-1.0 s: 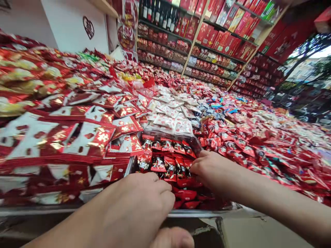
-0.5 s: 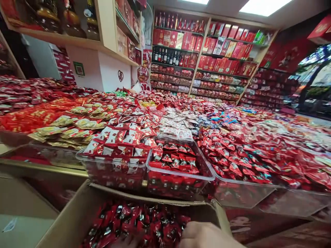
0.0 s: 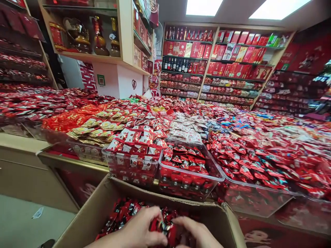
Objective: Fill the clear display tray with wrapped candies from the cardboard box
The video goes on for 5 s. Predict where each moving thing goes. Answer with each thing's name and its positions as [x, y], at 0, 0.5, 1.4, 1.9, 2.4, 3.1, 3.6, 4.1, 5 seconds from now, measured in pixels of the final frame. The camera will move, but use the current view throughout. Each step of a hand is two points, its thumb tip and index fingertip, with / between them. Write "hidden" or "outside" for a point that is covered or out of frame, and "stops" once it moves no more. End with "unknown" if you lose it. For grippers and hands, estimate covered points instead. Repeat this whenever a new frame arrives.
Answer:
red and black wrapped candy: [165, 227] [176, 199] [173, 213] [185, 218] [195, 189] [206, 158] [203, 162] hidden hidden
red and black wrapped candy: hidden hidden hidden [170, 214] hidden hidden hidden [194, 167] hidden
left hand: [164, 243]/[161, 228] [175, 198]/[175, 190] [169, 215]/[171, 215] [172, 206]/[174, 212] [201, 164]/[203, 171] unknown
right hand: [175, 240]/[170, 220] [184, 197]/[182, 200] [179, 218]/[176, 213] [183, 225]/[180, 218] unknown

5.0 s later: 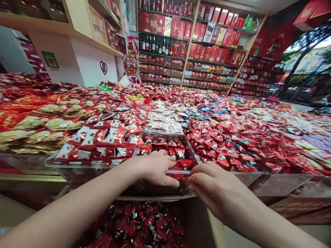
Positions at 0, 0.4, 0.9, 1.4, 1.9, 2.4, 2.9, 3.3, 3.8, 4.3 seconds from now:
left hand: [180, 184]/[180, 165] outside outside outside outside outside outside outside outside outside
right hand: [195, 184]/[190, 188] outside outside [183, 161]/[181, 160] [187, 169]/[185, 173] [188, 172]/[186, 174] [178, 165]/[176, 167] [186, 167]/[185, 169] [187, 170]/[184, 174] [179, 164]/[174, 161]

